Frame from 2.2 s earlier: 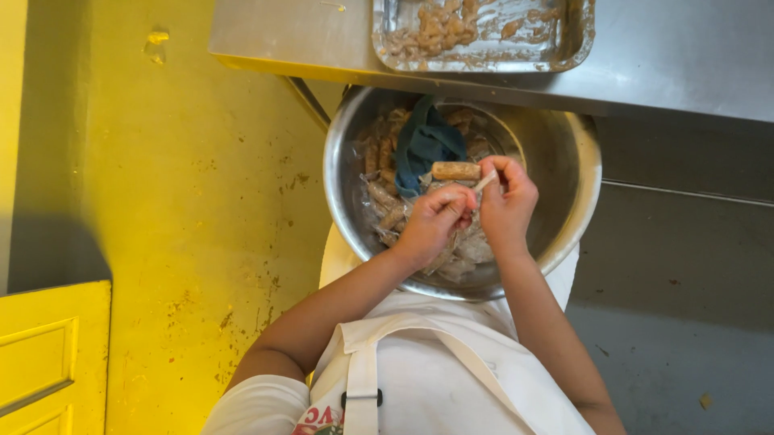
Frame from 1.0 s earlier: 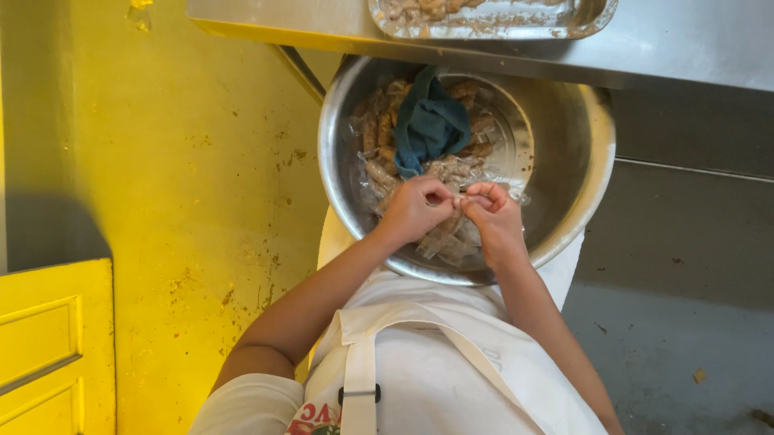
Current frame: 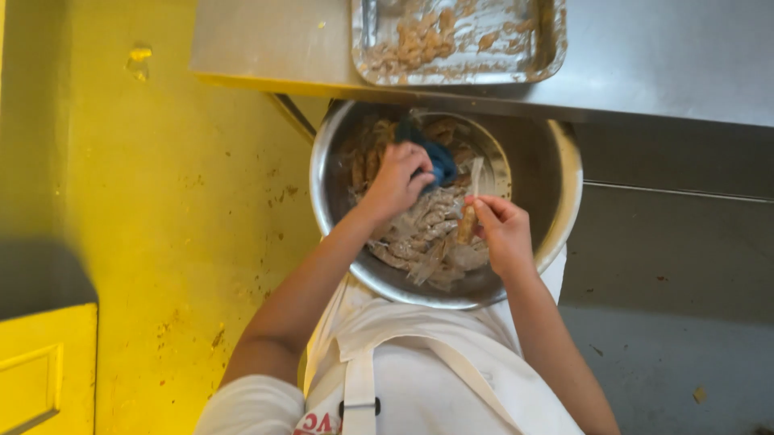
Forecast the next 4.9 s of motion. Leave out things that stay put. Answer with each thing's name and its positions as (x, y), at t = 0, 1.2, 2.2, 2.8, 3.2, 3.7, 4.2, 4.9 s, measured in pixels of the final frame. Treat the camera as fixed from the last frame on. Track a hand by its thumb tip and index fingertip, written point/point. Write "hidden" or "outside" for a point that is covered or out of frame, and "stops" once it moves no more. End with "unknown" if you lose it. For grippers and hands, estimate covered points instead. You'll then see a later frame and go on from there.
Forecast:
rectangular metal tray with meat filling: (457, 33) (465, 20) (475, 26) (462, 26) stops
small plastic-wrapped sausage: hidden hidden hidden hidden (440, 220) (424, 243) (434, 241) (475, 218)
right hand: (471, 199)/(467, 195) (583, 39)/(579, 24) (563, 46)/(569, 32) (439, 245)/(438, 239) (451, 206)/(451, 196) (436, 211)/(431, 216) (437, 213)/(427, 219) (476, 212)/(472, 220)

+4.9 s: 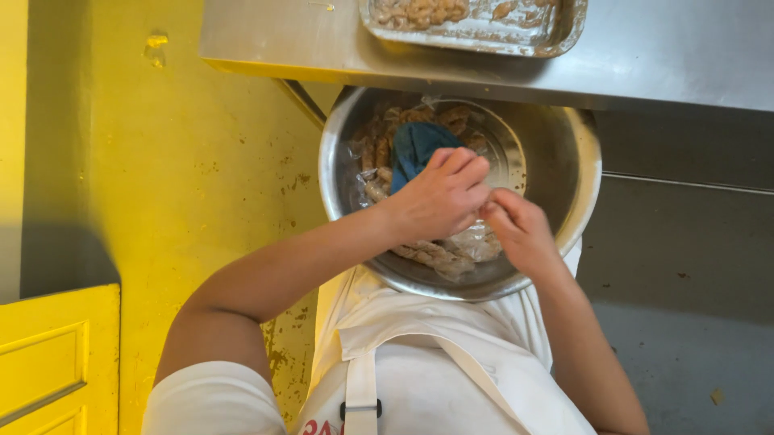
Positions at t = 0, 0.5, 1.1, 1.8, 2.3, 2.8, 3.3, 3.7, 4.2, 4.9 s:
blue cloth: (420, 145) (420, 145) (420, 145) (420, 145) (420, 145) (420, 145) (420, 145) (420, 145) (420, 145) (454, 177)
small plastic-wrapped sausage: (485, 213) (543, 218) (458, 203) (449, 205) (487, 183) (474, 196) (463, 206) (462, 223) (461, 222) (471, 204)
left hand: (476, 210)/(475, 200) (404, 72)/(434, 20) (453, 186)/(453, 192) (326, 63)/(319, 26) (467, 176)/(464, 176) (324, 7)/(331, 10) (460, 208)/(462, 200) (456, 225)/(452, 222) (454, 217)/(452, 216) (456, 190)/(457, 160)
right hand: (487, 206)/(482, 214) (547, 204)/(531, 209) (472, 172)/(468, 177) (477, 192)/(473, 191) (498, 173)/(497, 172) (494, 191)/(490, 188) (468, 202)/(466, 199) (464, 221)/(471, 211) (461, 220)/(455, 214) (465, 188)/(458, 188)

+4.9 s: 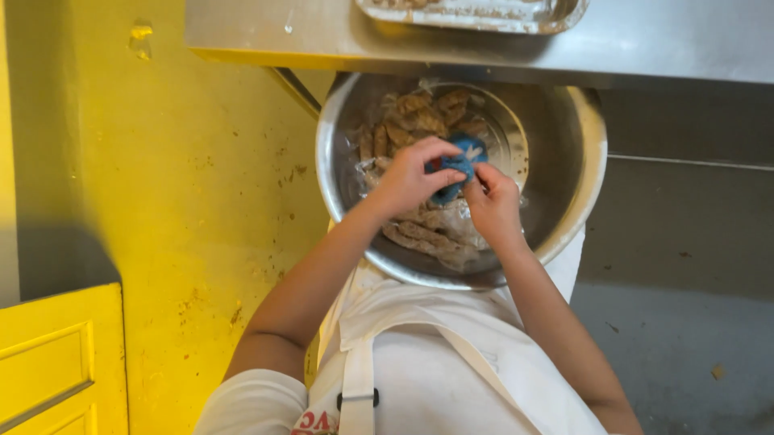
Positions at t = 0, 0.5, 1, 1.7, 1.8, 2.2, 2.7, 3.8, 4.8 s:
blue cloth: (460, 163) (449, 145) (449, 130) stops
small plastic-wrapped sausage: (475, 190) (501, 155) hidden hidden hidden hidden hidden hidden hidden
small plastic-wrapped sausage: hidden hidden hidden (464, 192) (466, 186) (453, 214) (473, 189) (465, 194) (470, 205)
left hand: (460, 176)/(460, 145) (467, 124)/(463, 99) unknown
right hand: (468, 173)/(462, 174) (492, 146)/(481, 147) (473, 222)/(477, 217) (461, 193)/(446, 192) (462, 181)/(444, 179) (456, 208)/(447, 223) (471, 179)/(462, 192) (489, 160)/(482, 158) (481, 170)/(478, 168)

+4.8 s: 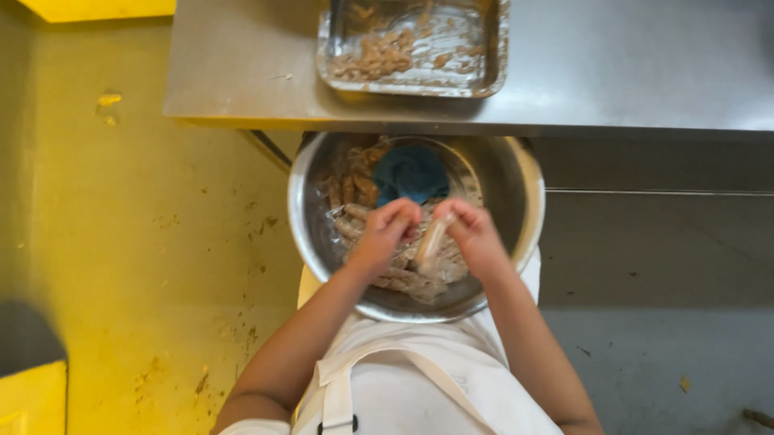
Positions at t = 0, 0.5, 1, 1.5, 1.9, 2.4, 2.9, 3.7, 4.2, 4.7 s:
blue cloth: (410, 174) (410, 174) (410, 174) (410, 174) (425, 185) (422, 186) (396, 175) stops
small plastic-wrapped sausage: (431, 242) (426, 237) (420, 255) (437, 251) (445, 238) (463, 204) hidden hidden hidden hidden
small plastic-wrapped sausage: hidden hidden hidden hidden hidden hidden hidden (436, 238) (422, 233) (416, 240)
left hand: (416, 213)/(422, 225) (422, 233)/(425, 230) (415, 253)/(416, 247) (426, 213)/(427, 210) (428, 213)/(425, 201) (425, 167)/(427, 159) unknown
right hand: (437, 211)/(433, 209) (429, 233)/(425, 229) (424, 248)/(427, 240) (444, 227)/(434, 228) (446, 218)/(439, 219) (454, 194)/(447, 202) (444, 279)/(445, 274) (445, 222)/(439, 223) (439, 220)/(423, 218) (419, 228)/(412, 245)

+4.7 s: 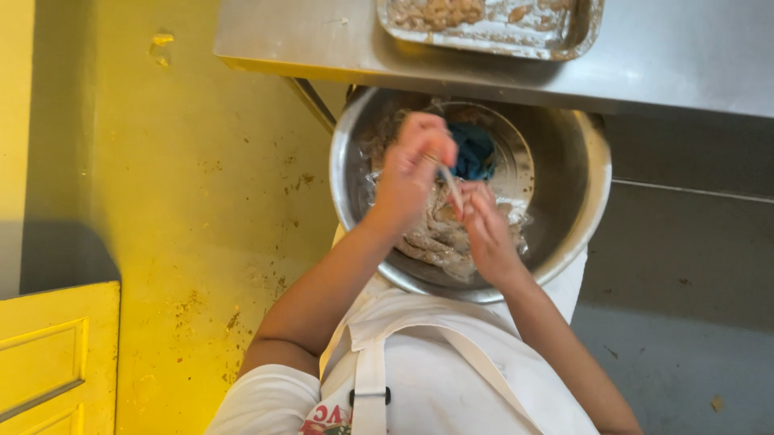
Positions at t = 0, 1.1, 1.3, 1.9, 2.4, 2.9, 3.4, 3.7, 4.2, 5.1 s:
blue cloth: (470, 151) (470, 151) (470, 151) (470, 151) (470, 151) (470, 151) (470, 151) (470, 151) (470, 151) (499, 166)
small plastic-wrapped sausage: (464, 215) (489, 184) (475, 196) (497, 178) (477, 185) (504, 205) (478, 205) (473, 224) (470, 224) (504, 201)
left hand: (449, 145)/(458, 174) (478, 176)/(478, 175) (384, 68)/(404, 62) (495, 171)/(507, 185) (479, 166)/(487, 186) (492, 211)/(496, 225) (482, 193)/(487, 178) (467, 221)/(467, 219) (469, 223)/(468, 220) (498, 180)/(498, 171)
right hand: (468, 202)/(457, 220) (498, 171)/(491, 170) (496, 176)/(485, 181) (484, 185)/(468, 180) (483, 185)/(458, 175) (490, 189)/(489, 183) (485, 204)/(486, 199) (476, 221)/(475, 213) (473, 226)/(473, 218) (501, 186)/(496, 185)

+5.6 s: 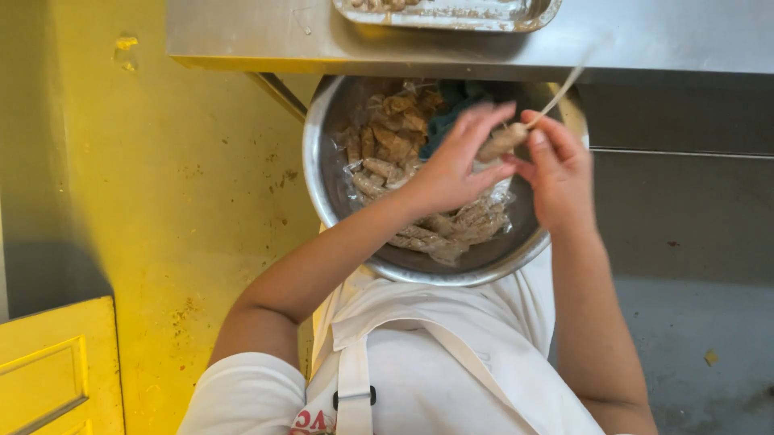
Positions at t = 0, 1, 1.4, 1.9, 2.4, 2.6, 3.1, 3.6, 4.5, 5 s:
small plastic-wrapped sausage: hidden (461, 206) (443, 208) (451, 193) (428, 196) (439, 192) (444, 180) (447, 184) (461, 198) (449, 215)
small metal pin: (303, 30) (303, 30) (303, 30) (303, 30) (398, 106) (435, 136) (367, 71) (298, 6) (298, 6) hidden
left hand: (510, 162)/(507, 107) (471, 155)/(475, 166) (463, 149)/(473, 172) (401, 100)/(411, 120) (308, 65)/(310, 55) (401, 132)/(425, 128) (371, 70)/(383, 68) (449, 176)/(445, 147) (457, 195)/(458, 187) (446, 210)/(446, 203)
right hand: (532, 137)/(524, 125) (460, 202)/(452, 183) (460, 189)/(453, 196) (454, 184)/(443, 198) (452, 184)/(442, 183) (460, 166)/(456, 164) (465, 170)/(464, 168) (448, 181)/(449, 183) (462, 192)/(460, 187) (453, 208)/(459, 199)

